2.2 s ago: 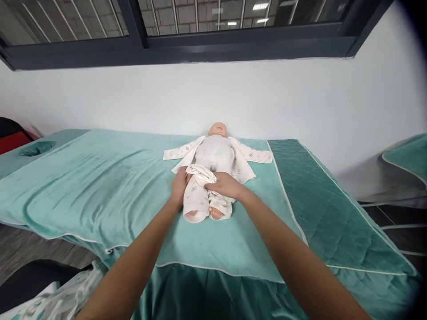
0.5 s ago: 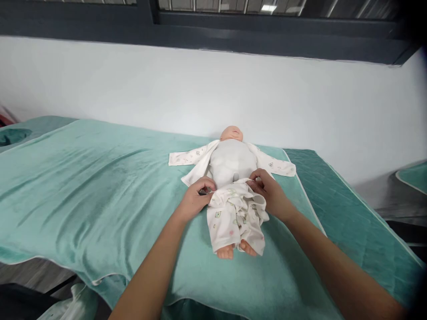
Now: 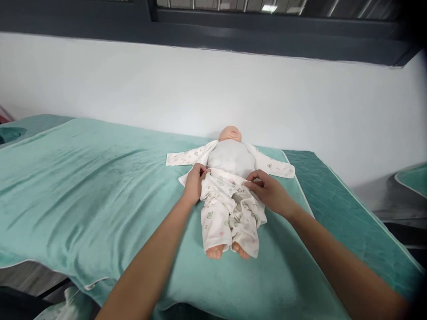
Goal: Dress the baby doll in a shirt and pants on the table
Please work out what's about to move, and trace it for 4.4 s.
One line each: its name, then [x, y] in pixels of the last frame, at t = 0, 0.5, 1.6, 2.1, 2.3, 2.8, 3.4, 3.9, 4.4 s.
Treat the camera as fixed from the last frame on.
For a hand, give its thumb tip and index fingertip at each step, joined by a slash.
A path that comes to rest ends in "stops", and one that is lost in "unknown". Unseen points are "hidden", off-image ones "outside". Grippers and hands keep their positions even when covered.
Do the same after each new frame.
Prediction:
left hand: [210, 169]/[206, 173] [210, 184]/[210, 178] [210, 185]/[209, 179] [212, 179]/[214, 176] [212, 177]/[214, 176] [213, 175]/[213, 175] [217, 171]/[218, 165] [212, 168]/[211, 160] [211, 163]/[213, 161]
right hand: [246, 182]/[249, 184] [252, 195]/[251, 193] [255, 171]/[259, 175] [251, 184]/[251, 185] [249, 187]/[248, 188] [248, 179]/[249, 185] [247, 176]/[249, 174] [257, 175]/[257, 171] [252, 163]/[252, 170]

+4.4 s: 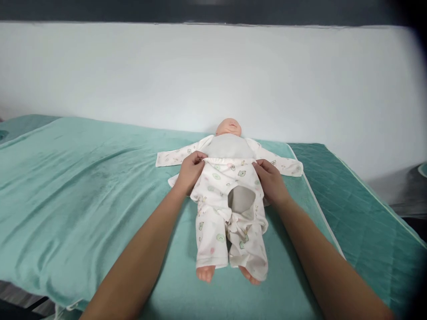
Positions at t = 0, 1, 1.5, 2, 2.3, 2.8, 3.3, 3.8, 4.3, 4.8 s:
left hand: [205, 163]/[207, 161] [212, 145]/[208, 152] [210, 155]/[208, 157] [199, 151]/[195, 153] [207, 162]/[205, 158] [201, 160]/[203, 160] [212, 167]/[214, 163] [210, 170]/[214, 158] [211, 172]/[215, 159] [216, 168]/[218, 160]
right hand: [252, 163]/[253, 170] [244, 151]/[247, 157] [257, 156]/[255, 158] [259, 158]/[259, 157] [256, 162]/[255, 160] [251, 171]/[251, 167] [246, 173]/[245, 169] [247, 169]/[245, 159] [246, 170]/[245, 160] [243, 170]/[241, 161]

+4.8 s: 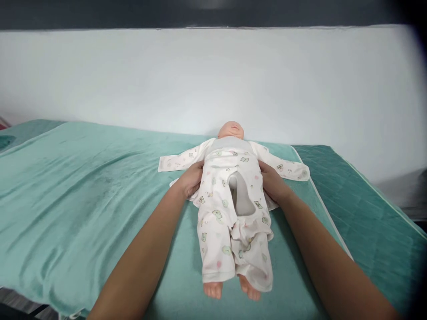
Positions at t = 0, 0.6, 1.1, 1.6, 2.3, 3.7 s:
left hand: [220, 173]/[221, 164] [216, 160]/[221, 160] [217, 162]/[222, 162] [216, 168]/[220, 161] [221, 160]/[220, 158] [217, 143]/[215, 147]
right hand: [247, 174]/[245, 165] [251, 171]/[245, 165] [252, 171]/[243, 163] [253, 167]/[247, 166] [242, 161]/[244, 160] [239, 146]/[241, 151]

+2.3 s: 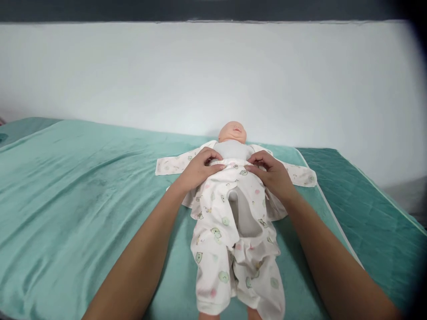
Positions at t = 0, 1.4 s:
white patterned baby pants: [234, 231] [237, 216]
left hand: [224, 164]/[223, 161] [219, 144]/[217, 149]
right hand: [247, 165]/[248, 164] [243, 149]/[244, 153]

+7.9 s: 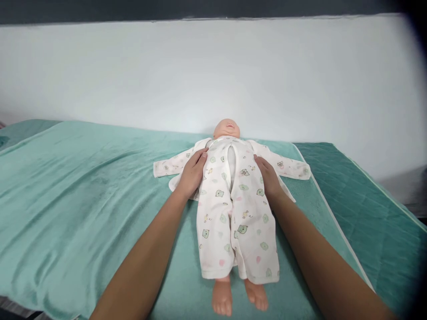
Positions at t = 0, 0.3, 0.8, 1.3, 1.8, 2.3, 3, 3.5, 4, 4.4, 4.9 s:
white patterned baby pants: [235, 207] [235, 207] [235, 207] [235, 207] [233, 203] [231, 199] [235, 214] [234, 210] [236, 213] [235, 213] [237, 218]
left hand: [206, 153]/[211, 149] [206, 154]/[211, 149] [206, 154]/[211, 149] [206, 154]/[212, 151] [202, 161]/[207, 154] [198, 160]/[204, 156] [202, 161]/[208, 159] [202, 162]/[207, 159] [200, 162]/[203, 168] [199, 160]/[196, 173] [198, 160]/[204, 158]
right hand: [255, 155]/[248, 164] [256, 156]/[252, 164] [255, 155]/[247, 157] [256, 156]/[247, 156] [254, 200]/[252, 183] [235, 262]/[225, 256] outside [269, 280]/[261, 268] outside [247, 318]/[227, 297] outside

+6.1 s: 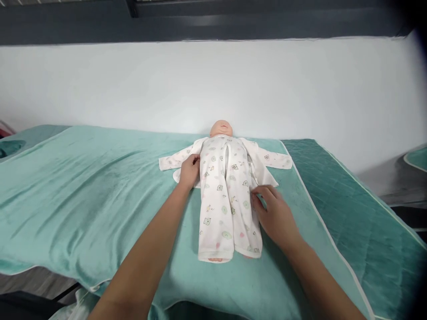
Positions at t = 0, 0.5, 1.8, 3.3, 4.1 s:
left hand: [200, 161]/[204, 159] [199, 162]/[203, 160] [208, 180]/[211, 177] [212, 187]/[214, 183] [189, 185]/[194, 184]
right hand: [255, 198]/[251, 198] [249, 196]/[243, 189] [247, 194]/[244, 196] [245, 195]/[241, 196] [261, 186]/[257, 185]

